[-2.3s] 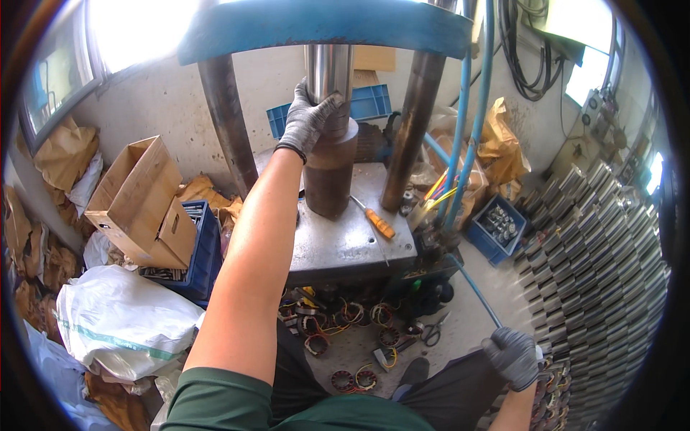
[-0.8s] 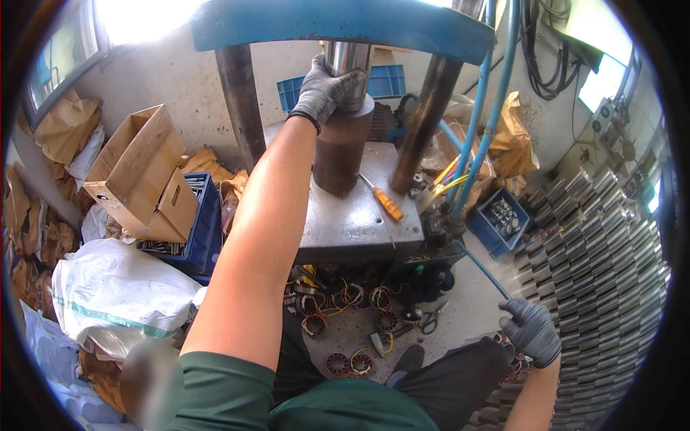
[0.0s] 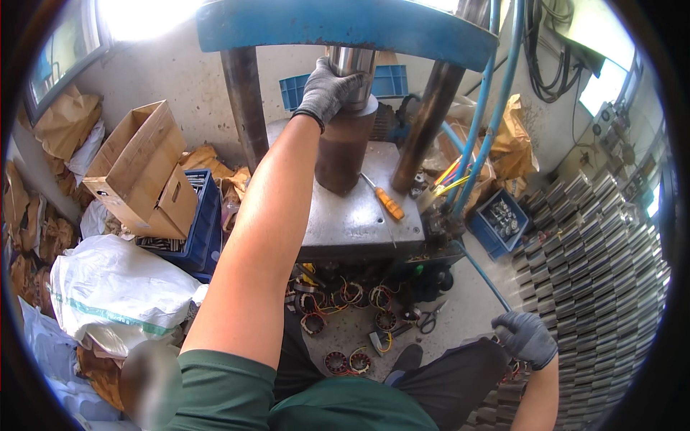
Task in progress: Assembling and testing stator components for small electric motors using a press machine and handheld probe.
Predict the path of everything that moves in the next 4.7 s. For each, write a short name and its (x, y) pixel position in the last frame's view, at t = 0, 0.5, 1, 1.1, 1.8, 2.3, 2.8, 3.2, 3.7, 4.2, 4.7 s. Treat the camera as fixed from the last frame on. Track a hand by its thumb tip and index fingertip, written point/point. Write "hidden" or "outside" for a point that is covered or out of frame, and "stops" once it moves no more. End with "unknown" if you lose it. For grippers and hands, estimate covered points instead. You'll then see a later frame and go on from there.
shiny steel motor housing: (353, 75) (353, 75) (354, 76) (354, 76) (351, 79) (354, 88) (344, 213) (315, 199) (304, 212) (329, 207) (335, 216)
blue press lever with ball knob: (489, 284) (491, 284) (490, 285) (491, 284) (508, 233) (505, 231) (505, 273) stops
left hand: (367, 77)/(339, 71) (369, 77)/(339, 70) (370, 81)/(337, 70) (370, 80)/(338, 70) (370, 80)/(337, 52) (373, 118)/(335, 88) (347, 210)/(340, 204) (301, 180)/(290, 183) (277, 171)/(270, 174) (291, 160)/(288, 159) (306, 174)/(300, 177)
right hand: (500, 330)/(498, 322) (503, 329)/(498, 322) (500, 335)/(497, 327) (502, 331)/(498, 323) (545, 183)/(547, 178) (538, 182)/(545, 169) (417, 281)/(429, 238) (322, 245)/(342, 197) (319, 244)/(322, 198) (341, 241)/(348, 198) (357, 253)/(357, 200)

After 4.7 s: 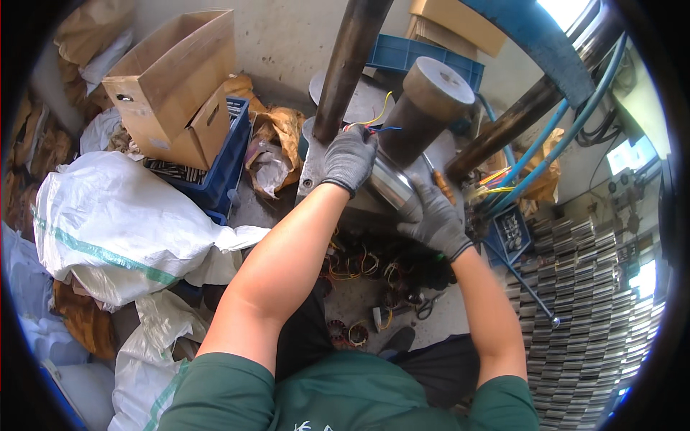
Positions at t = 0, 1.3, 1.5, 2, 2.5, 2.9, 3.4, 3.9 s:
shiny steel motor housing: (392, 185) (410, 195) (428, 270) (445, 311) (506, 361) hidden hidden hidden
copper-wound stator with colored leads: (361, 133) (361, 133) (361, 133) (361, 133) (361, 133) (361, 133) (361, 138) (369, 157)
left hand: (376, 135)/(365, 135) (411, 159)/(409, 147) (449, 267)/(461, 254) (407, 225)/(418, 219) (384, 180)/(387, 166) (384, 178)/(384, 165) (387, 163)/(381, 146) (380, 170)/(378, 158)
right hand: (403, 229)/(417, 177) (457, 148)/(457, 142) (445, 244)/(426, 254) (457, 318)/(451, 312) (509, 362)/(506, 362) (504, 367)/(494, 369) (487, 315)/(487, 307) (423, 279)/(426, 260)

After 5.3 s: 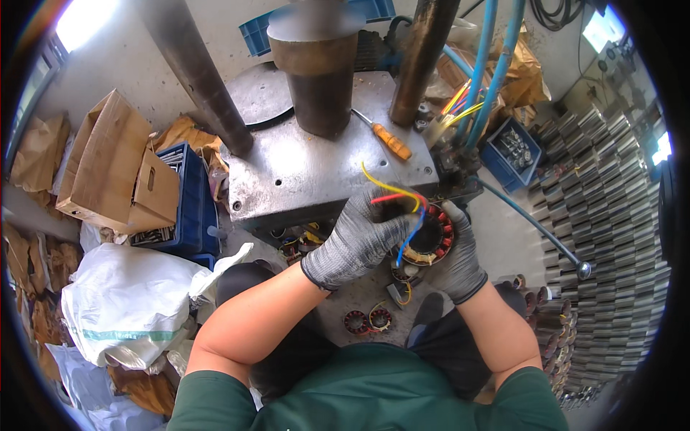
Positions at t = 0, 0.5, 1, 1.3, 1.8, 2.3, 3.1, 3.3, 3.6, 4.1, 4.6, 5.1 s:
copper-wound stator with colored leads: (425, 234) (420, 220) (420, 227) (420, 229) (419, 228) (416, 230) (417, 227) (426, 219) (441, 218) (436, 246) (429, 240) (373, 174)
left hand: (414, 218)/(417, 203) (411, 231)/(422, 214) (413, 228)/(405, 203) (415, 234)/(413, 202) (409, 222)/(405, 205) (412, 220)/(408, 203) (412, 219)/(410, 195) (425, 235)/(409, 173) (432, 267)/(423, 177) (421, 274)/(439, 191) (423, 273)/(428, 193) (317, 162)/(384, 162)
right hand: (452, 204)/(409, 209) (431, 232)/(405, 204) (412, 250)/(419, 193) (409, 254)/(418, 199) (406, 254)/(417, 195) (406, 254)/(417, 193) (411, 255)/(416, 190) (439, 250)/(437, 178) (456, 251)/(447, 172) (463, 268)/(424, 191) (482, 240)/(414, 193) (402, 256)/(399, 224)

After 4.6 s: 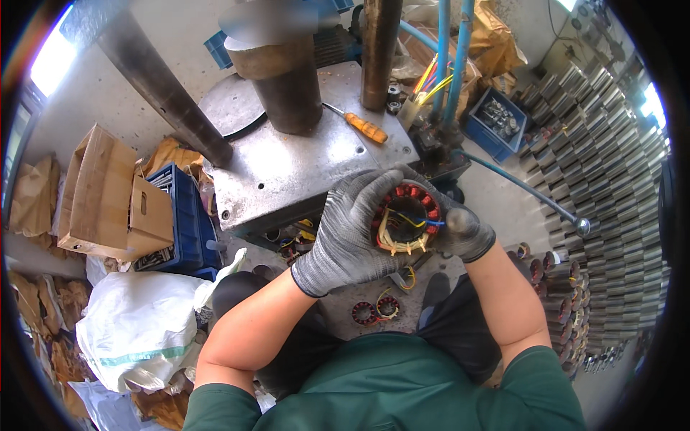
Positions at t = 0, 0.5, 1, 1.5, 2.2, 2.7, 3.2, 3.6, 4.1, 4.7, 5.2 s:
copper-wound stator with colored leads: (408, 218) (342, 161) (315, 146) (350, 161) (372, 176) (357, 172) (315, 158) (310, 159) (326, 161) (360, 174) (361, 169)
thin metal probe: hidden hidden hidden hidden hidden hidden hidden hidden (436, 154) (380, 177) (387, 183)
left hand: (412, 253)/(400, 171) (283, 159)/(355, 148) (260, 148)/(346, 135) (290, 156)/(374, 149) (318, 164)/(381, 166) (307, 159)/(383, 168) (267, 152)/(348, 150) (262, 155)/(348, 152) (277, 155)/(357, 151) (297, 161)/(376, 154) (296, 157)/(370, 148)
right hand: (463, 210)/(392, 175) (389, 239)/(383, 208) (388, 279)/(379, 250) (406, 194)/(405, 183) (393, 205)/(391, 195) (429, 171)/(428, 151) (389, 179)/(378, 162) (381, 182)/(373, 166) (479, 192)/(480, 165) (422, 218)/(421, 206) (434, 225)/(434, 214)

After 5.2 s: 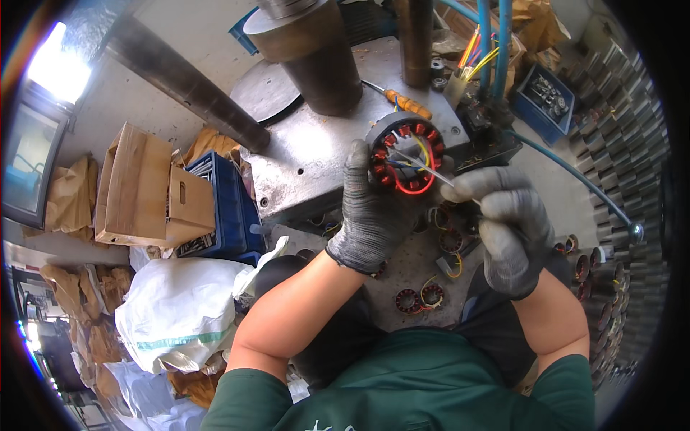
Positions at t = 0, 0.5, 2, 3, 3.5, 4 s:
thin metal probe: (433, 172) (434, 171) (447, 183) (435, 171) (432, 176) (437, 173)
left hand: (333, 142)/(414, 130) (342, 141)/(413, 138) (392, 155)/(411, 145) (361, 133)/(407, 136) (375, 138)/(404, 135) (371, 134)/(410, 138)
right hand: (485, 223)/(486, 211) (480, 226)/(482, 217) (471, 236)/(473, 228) (469, 218)/(471, 205) (453, 228)/(452, 215) (463, 217)/(461, 209)

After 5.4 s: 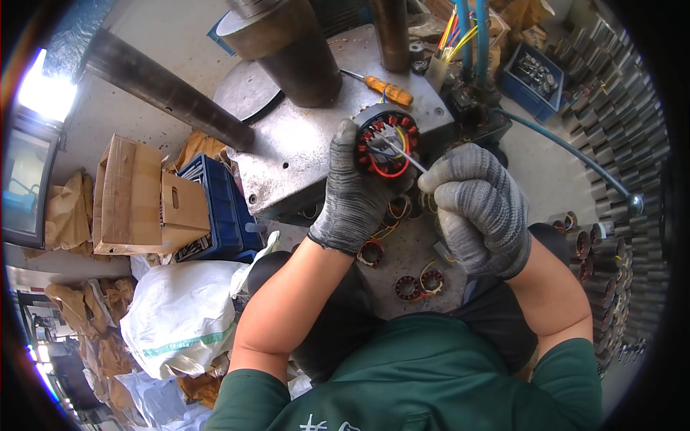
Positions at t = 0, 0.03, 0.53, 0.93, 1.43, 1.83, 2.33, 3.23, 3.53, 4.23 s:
copper-wound stator with colored leads: (385, 140) (385, 140) (375, 138) (374, 136) (379, 136) (380, 136) (390, 131) (388, 125) (384, 124) (353, 125)
thin metal probe: (408, 157) (407, 157) (395, 158) (416, 153) (435, 153) (411, 145) (405, 143) (390, 141) (389, 146) (434, 109)
left hand: (337, 118)/(385, 118) (337, 118)/(385, 118) (336, 124)/(378, 121) (361, 130)/(377, 123) (324, 121)/(400, 128) (326, 124)/(400, 117) (330, 121)/(411, 119) (332, 118)/(403, 107) (330, 112)/(391, 98) (307, 122)/(373, 115)
right hand: (441, 210)/(438, 201) (440, 210)/(438, 201) (422, 209)/(416, 202) (450, 180)/(449, 177) (484, 187)/(485, 178) (454, 178)/(456, 173) (462, 175)/(459, 165) (446, 175)/(443, 173) (433, 182)/(430, 183) (457, 130)/(448, 116)

